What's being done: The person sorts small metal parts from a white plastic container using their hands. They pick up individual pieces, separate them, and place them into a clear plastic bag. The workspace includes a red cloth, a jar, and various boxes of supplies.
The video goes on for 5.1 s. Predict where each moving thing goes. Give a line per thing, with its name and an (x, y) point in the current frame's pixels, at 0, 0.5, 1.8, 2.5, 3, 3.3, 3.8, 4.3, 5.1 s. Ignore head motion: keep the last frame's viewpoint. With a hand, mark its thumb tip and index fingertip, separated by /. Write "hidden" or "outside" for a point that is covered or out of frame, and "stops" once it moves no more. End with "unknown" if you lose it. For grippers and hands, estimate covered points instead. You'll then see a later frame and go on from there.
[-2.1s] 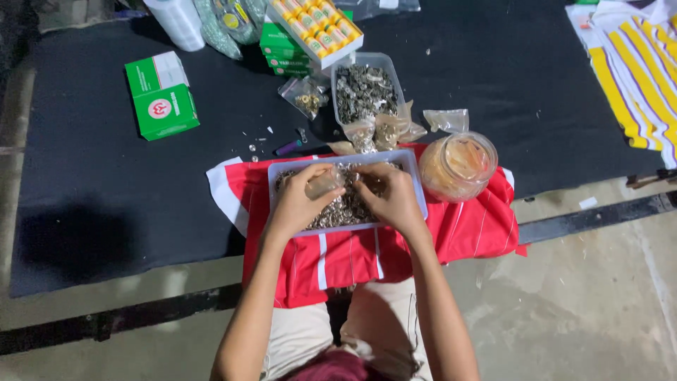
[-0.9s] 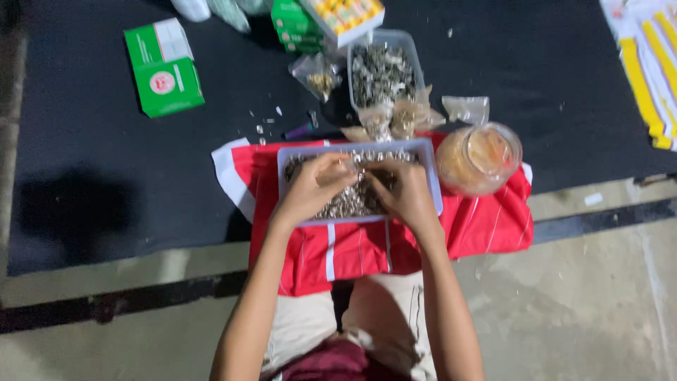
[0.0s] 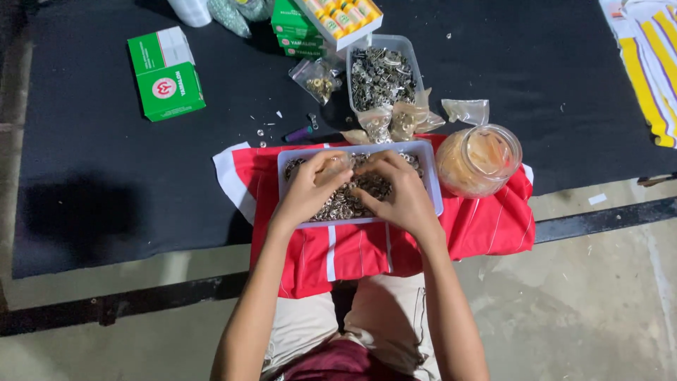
left hand: (354, 174)/(349, 152) (352, 172)/(348, 152) (359, 178)/(351, 152) (357, 178)/(354, 155) (365, 194)/(360, 158) (357, 179)/(348, 150) (364, 190)/(356, 155) (361, 179)/(353, 152) (368, 192)/(363, 158)
right hand: (357, 194)/(356, 173) (365, 177)/(358, 165) (378, 164)/(371, 154) (360, 184)/(359, 176) (375, 170)/(375, 162) (373, 170)/(371, 159) (371, 167)/(370, 166) (367, 171)/(366, 161) (370, 176)/(366, 168)

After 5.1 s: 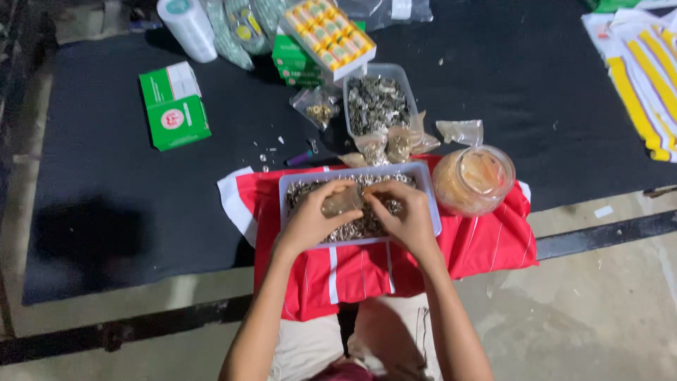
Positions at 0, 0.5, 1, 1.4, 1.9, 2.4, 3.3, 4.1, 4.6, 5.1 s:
small clear plastic bag: (343, 201) (331, 191) (335, 196) (338, 201) (331, 194) (334, 196) (335, 195) (334, 192) (333, 194) (339, 202)
left hand: (365, 215)/(359, 182) (350, 195)/(342, 172) (355, 207)/(351, 179) (358, 215)/(351, 181) (355, 201)/(347, 176) (354, 201)/(348, 180) (353, 199)/(352, 182) (351, 197)/(348, 177) (355, 199)/(348, 178) (361, 217)/(353, 183)
right hand: (366, 199)/(362, 192) (374, 197)/(363, 182) (366, 187)/(363, 186) (367, 198)/(369, 190) (367, 188)/(358, 178) (358, 207)/(354, 194) (361, 205)/(359, 192) (356, 205)/(355, 201) (366, 194)/(359, 189) (369, 190)/(367, 186)

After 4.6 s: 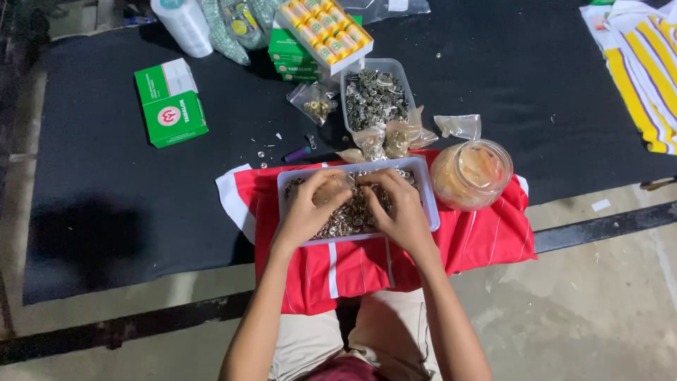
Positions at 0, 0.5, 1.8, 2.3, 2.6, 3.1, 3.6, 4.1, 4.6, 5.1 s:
left hand: (354, 194)/(347, 173) (360, 212)/(352, 179) (343, 189)/(339, 177) (318, 180)/(324, 183) (327, 177)/(330, 174) (362, 210)/(358, 177) (346, 192)/(339, 177) (354, 192)/(349, 176) (350, 195)/(345, 177) (349, 197)/(346, 178)
right hand: (365, 189)/(358, 184) (368, 185)/(366, 181) (353, 213)/(351, 200) (348, 218)/(344, 204) (353, 203)/(349, 199) (358, 195)/(357, 193) (358, 206)/(358, 189) (361, 199)/(359, 191) (358, 204)/(352, 195) (357, 203)/(352, 194)

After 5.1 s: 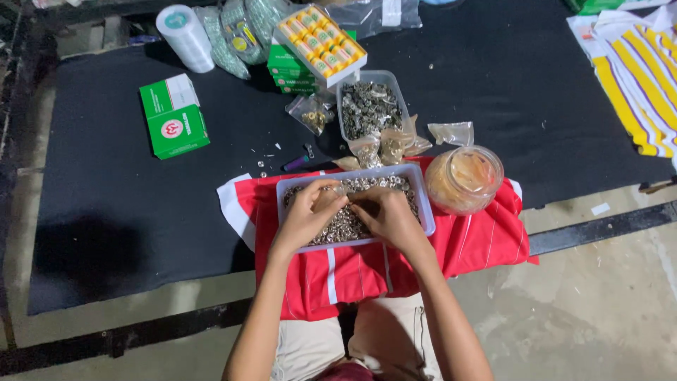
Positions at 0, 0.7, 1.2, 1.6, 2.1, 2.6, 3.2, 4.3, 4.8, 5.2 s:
left hand: (345, 203)/(341, 185) (357, 222)/(352, 187) (354, 210)/(349, 185) (344, 202)/(339, 186) (343, 204)/(341, 188) (345, 203)/(341, 185) (357, 222)/(353, 186) (343, 199)/(341, 179) stops

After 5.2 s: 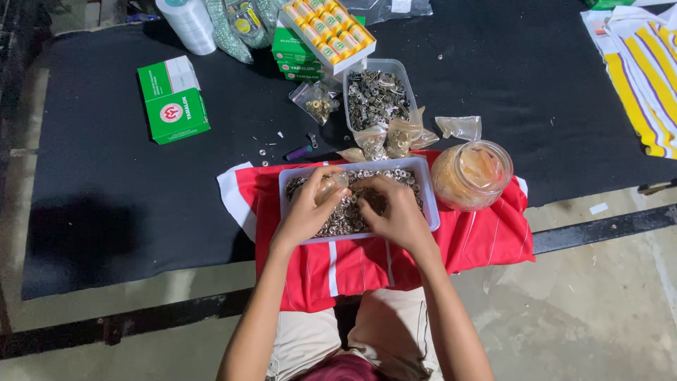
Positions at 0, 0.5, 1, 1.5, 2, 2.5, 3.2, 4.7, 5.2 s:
small clear plastic bag: (332, 186) (328, 186) (331, 192) (331, 195) (333, 195) (341, 198) (326, 183) (333, 189) (338, 194)
left hand: (344, 193)/(344, 169) (344, 189)/(339, 167) (339, 188)/(336, 168) (340, 186)/(337, 168) (346, 192)/(338, 166) (359, 212)/(357, 181) (344, 185)/(338, 169) (348, 192)/(345, 174) (357, 205)/(352, 177)
right hand: (357, 201)/(353, 186) (359, 201)/(353, 194) (352, 216)/(346, 205) (353, 214)/(347, 209) (353, 199)/(350, 197) (361, 196)/(355, 186) (379, 184)/(375, 178) (356, 199)/(354, 188) (367, 188)/(370, 182)

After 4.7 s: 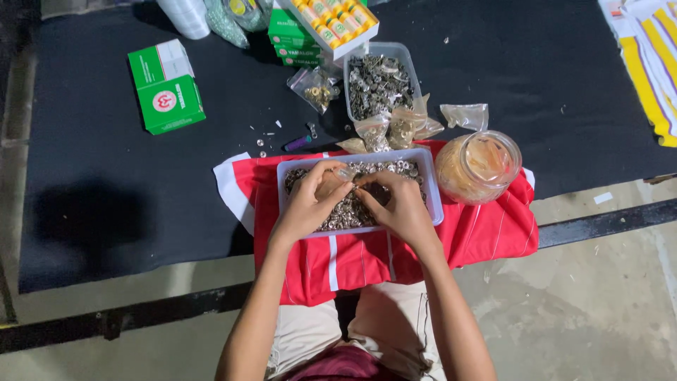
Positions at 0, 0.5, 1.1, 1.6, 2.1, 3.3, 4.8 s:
left hand: (350, 186)/(347, 167) (359, 200)/(354, 171) (347, 180)/(341, 159) (346, 181)/(344, 167) (353, 190)/(348, 164) (344, 175)/(344, 169) (359, 199)/(355, 166)
right hand: (358, 193)/(355, 181) (370, 182)/(372, 176) (369, 185)/(361, 180) (355, 201)/(351, 189) (365, 187)/(362, 179) (351, 203)/(348, 184) (364, 184)/(360, 181)

